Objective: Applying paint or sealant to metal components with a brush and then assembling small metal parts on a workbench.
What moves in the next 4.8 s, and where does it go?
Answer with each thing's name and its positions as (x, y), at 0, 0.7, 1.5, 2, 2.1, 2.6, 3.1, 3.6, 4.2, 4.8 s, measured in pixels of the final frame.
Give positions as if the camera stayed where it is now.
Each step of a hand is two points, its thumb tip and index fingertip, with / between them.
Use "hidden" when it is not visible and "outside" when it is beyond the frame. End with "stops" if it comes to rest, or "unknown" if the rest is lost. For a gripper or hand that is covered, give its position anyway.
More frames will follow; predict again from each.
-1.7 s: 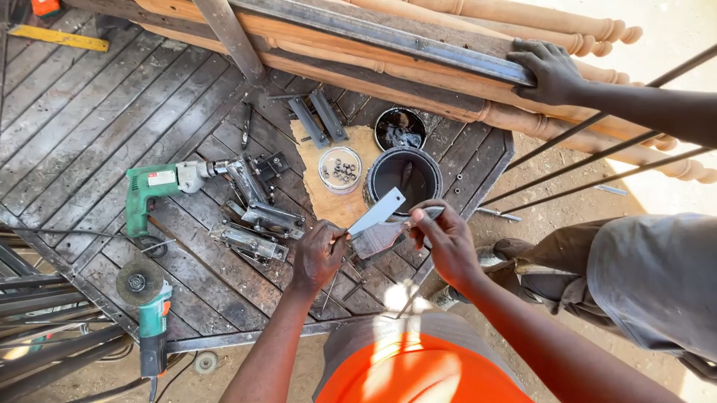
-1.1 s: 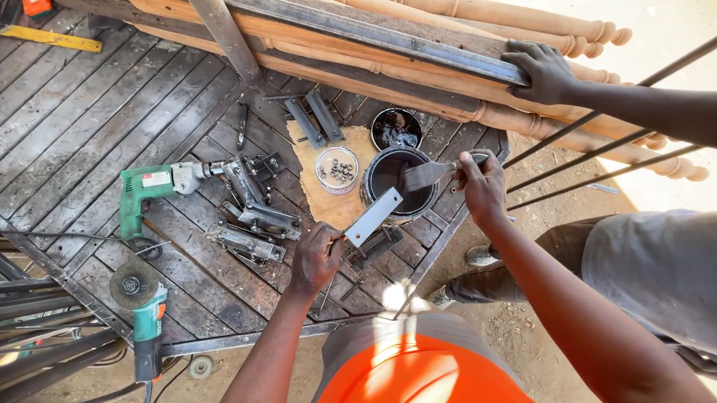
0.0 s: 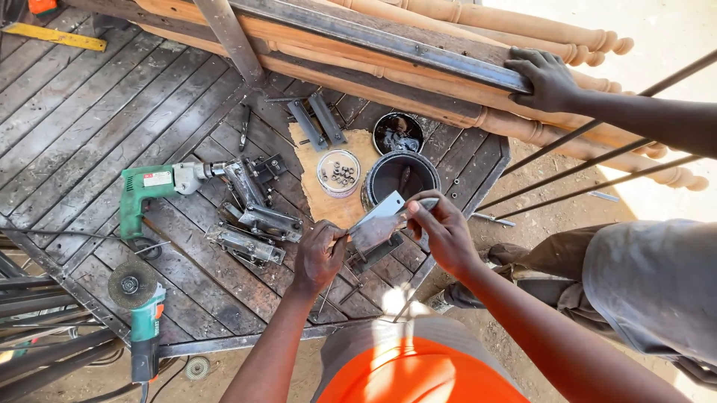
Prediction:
paintbrush: (392, 223) (446, 177) (433, 192) (407, 199) (397, 205) (405, 190) (436, 174) (430, 178) (397, 201) (395, 204)
left hand: (346, 235)/(344, 238) (350, 240)/(348, 242) (353, 236)/(348, 230) (357, 235)/(358, 248) (354, 234)/(355, 241) (346, 231)/(349, 235) (348, 232)/(350, 236) (343, 227)/(347, 231) (338, 222)/(343, 226) (335, 218)/(341, 223)
right hand: (410, 206)/(406, 206) (474, 168)/(469, 166) (456, 181)/(453, 181) (427, 181)/(423, 180) (410, 188)/(408, 187) (422, 176)/(419, 176) (452, 164)/(449, 163) (459, 175)/(455, 170) (414, 205)/(415, 196) (412, 212)/(406, 204)

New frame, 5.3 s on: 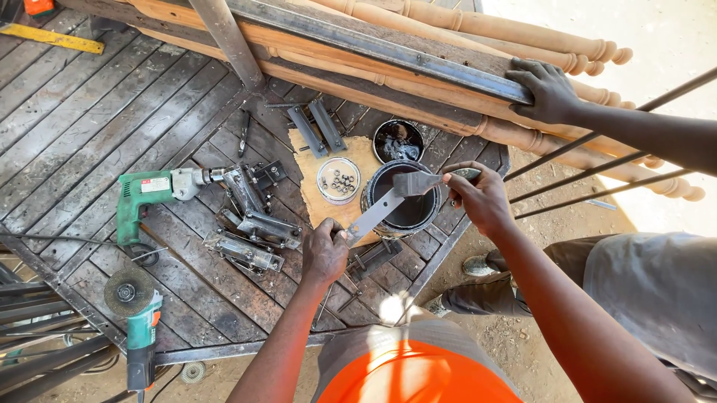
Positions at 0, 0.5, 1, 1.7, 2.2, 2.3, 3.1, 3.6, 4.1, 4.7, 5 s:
paintbrush: (432, 180) (423, 193) (414, 194) (417, 197) (438, 182) (419, 198) (445, 186) (432, 197) (429, 178) (421, 178) (421, 178)
grey metal angle bracket with holes: (375, 214) (371, 213) (368, 213) (366, 217) (371, 214) (369, 215) (372, 215) (357, 217) (340, 216) (318, 232) (311, 245)
left hand: (339, 231)/(343, 235) (337, 235)/(341, 240) (339, 236)/(343, 241) (339, 234)/(342, 238) (335, 231)/(340, 233) (336, 229)/(340, 233) (340, 233)/(342, 239) (340, 244)/(348, 251) (326, 247)/(332, 255) (305, 266)/(313, 275) (300, 280)/(305, 292)
right hand: (447, 179)/(445, 170) (422, 193)/(421, 188) (415, 200)/(414, 191) (428, 195)/(428, 190) (454, 178)/(451, 172) (433, 193)/(429, 186) (457, 183)/(457, 177) (438, 192)/(442, 189) (445, 183)/(450, 182) (479, 198)/(467, 205) (353, 297)/(364, 290)

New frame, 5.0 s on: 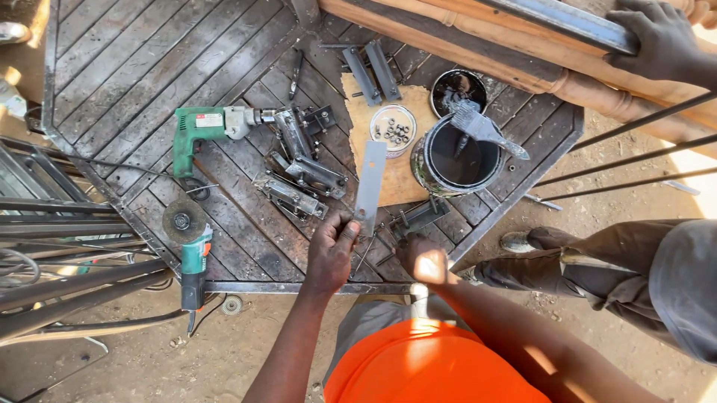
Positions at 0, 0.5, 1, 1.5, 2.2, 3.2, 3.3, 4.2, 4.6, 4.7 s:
grey metal angle bracket with holes: (370, 187) (365, 185) (359, 182) (380, 177) (392, 171) (397, 183) (399, 182) (393, 176) stops
square metal U-bolt: (393, 256) (400, 261) (426, 279) (418, 180) (428, 181) (434, 187) stops
left hand: (355, 222)/(360, 234) (348, 217)/(356, 225) (344, 214)/(353, 224) (359, 212)/(364, 220) (377, 210)/(381, 218) (379, 219)/(381, 227) (380, 218)/(383, 226) (382, 215)/(384, 220) stops
right hand: (395, 251)/(407, 247) (399, 250)/(408, 248) (426, 260)/(420, 265) (416, 205)/(418, 208) (425, 195)/(425, 204) (421, 216)/(431, 205) (422, 218)/(434, 210) (429, 212)/(459, 170) (424, 220)/(442, 181) (419, 224)/(447, 175)

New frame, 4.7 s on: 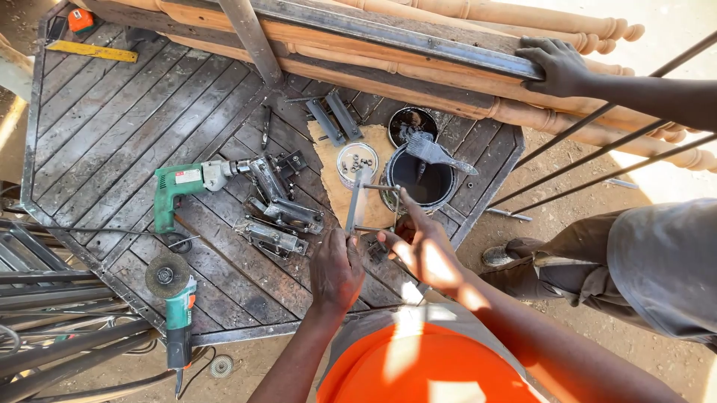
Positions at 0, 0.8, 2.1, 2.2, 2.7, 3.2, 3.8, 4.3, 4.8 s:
grey metal angle bracket with holes: (356, 201) (354, 198) (347, 192) (349, 186) (348, 189) (357, 192) (348, 187) (338, 190) (335, 189)
square metal U-bolt: (390, 207) (379, 205) (362, 197) (362, 192) (356, 194) (359, 197) (346, 190) (349, 200) (342, 198)
left hand: (350, 238)/(350, 243) (346, 236)/(346, 242) (348, 227)/(347, 234) (342, 222)/(341, 228) (348, 225)/(346, 230) (346, 225)/(350, 230) (342, 207)/(347, 216) (336, 189)/(335, 199) (330, 173)/(324, 184)
right hand: (382, 239)/(401, 194) (371, 232)/(389, 190) (347, 229)/(371, 199) (349, 234)/(372, 198) (351, 223)/(364, 186) (366, 212)/(364, 185) (397, 219)/(393, 208) (353, 215)/(345, 217) (351, 205)/(344, 208)

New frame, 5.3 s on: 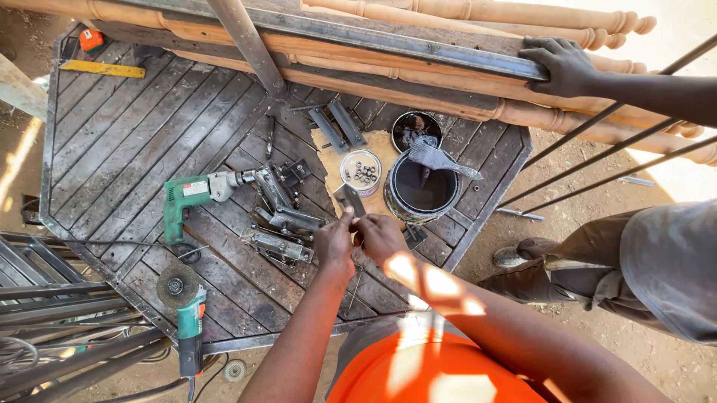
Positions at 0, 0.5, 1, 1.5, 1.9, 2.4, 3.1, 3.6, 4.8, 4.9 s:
paintbrush: (444, 161) (444, 161) (449, 157) (431, 178) (428, 181) (432, 181) (446, 205) (444, 207) (475, 195) (471, 199)
grey metal angle bracket with holes: (350, 203) (327, 224) (344, 246) (363, 245) (369, 243) (380, 237) (389, 230) (399, 221) (379, 222) (381, 229)
square metal U-bolt: (353, 213) (322, 220) hidden hidden hidden hidden (354, 238) (361, 231) (375, 232) (376, 232)
left hand: (352, 210)/(359, 223) (324, 236)/(323, 242) (328, 256)/(325, 249) (352, 249)/(348, 248) (358, 249)/(355, 251) (371, 243)/(366, 245) (383, 235)/(379, 237) (394, 229)/(391, 227) (367, 223)/(363, 231) (374, 233)/(373, 239)
right hand: (357, 221)/(349, 231) (419, 242)/(418, 243) (471, 159)/(475, 162) (429, 176)/(431, 174) (429, 178)/(433, 177) (432, 177)/(434, 177) (466, 205)/(459, 199) (453, 207)/(451, 201) (491, 190)/(486, 189) (489, 194)/(484, 193)

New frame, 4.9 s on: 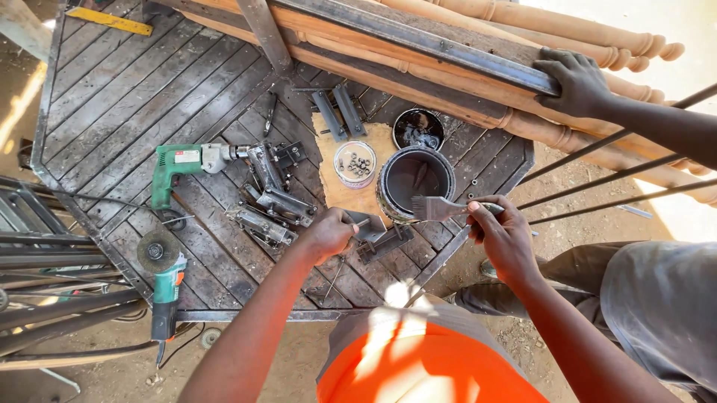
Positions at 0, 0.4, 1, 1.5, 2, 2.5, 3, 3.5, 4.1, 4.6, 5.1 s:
paintbrush: (454, 208) (444, 220) (445, 217) (440, 205) (441, 205) (459, 199) (448, 198) (456, 203) (463, 188) (490, 174) (503, 159)
grey metal angle bracket with holes: (363, 224) (358, 246) (366, 258) (327, 196) (335, 195) (337, 196) (319, 199) (321, 199) (349, 155) (395, 162) (402, 186)
square metal U-bolt: (358, 226) (350, 243) (351, 267) (339, 192) (338, 189) (326, 187) (316, 186) (306, 185) (354, 167) (388, 171) (401, 196)
left hand: (356, 227)/(354, 233) (350, 244)/(348, 252) (355, 263)/(347, 256) (323, 201)/(322, 209) (336, 193)/(330, 191) (340, 200)/(331, 195) (310, 215)/(299, 210) (320, 206)/(308, 204) (344, 171)/(348, 177) (381, 189)/(392, 170) (392, 218)/(395, 214)
right hand: (473, 206)/(469, 204) (461, 215)/(456, 215) (464, 213)/(458, 212) (463, 205)/(457, 205) (469, 204)/(459, 202) (486, 198)/(476, 196) (473, 196)/(465, 195) (480, 204)/(473, 200) (495, 193)/(483, 189) (540, 175)/(515, 169) (552, 149)/(524, 151)

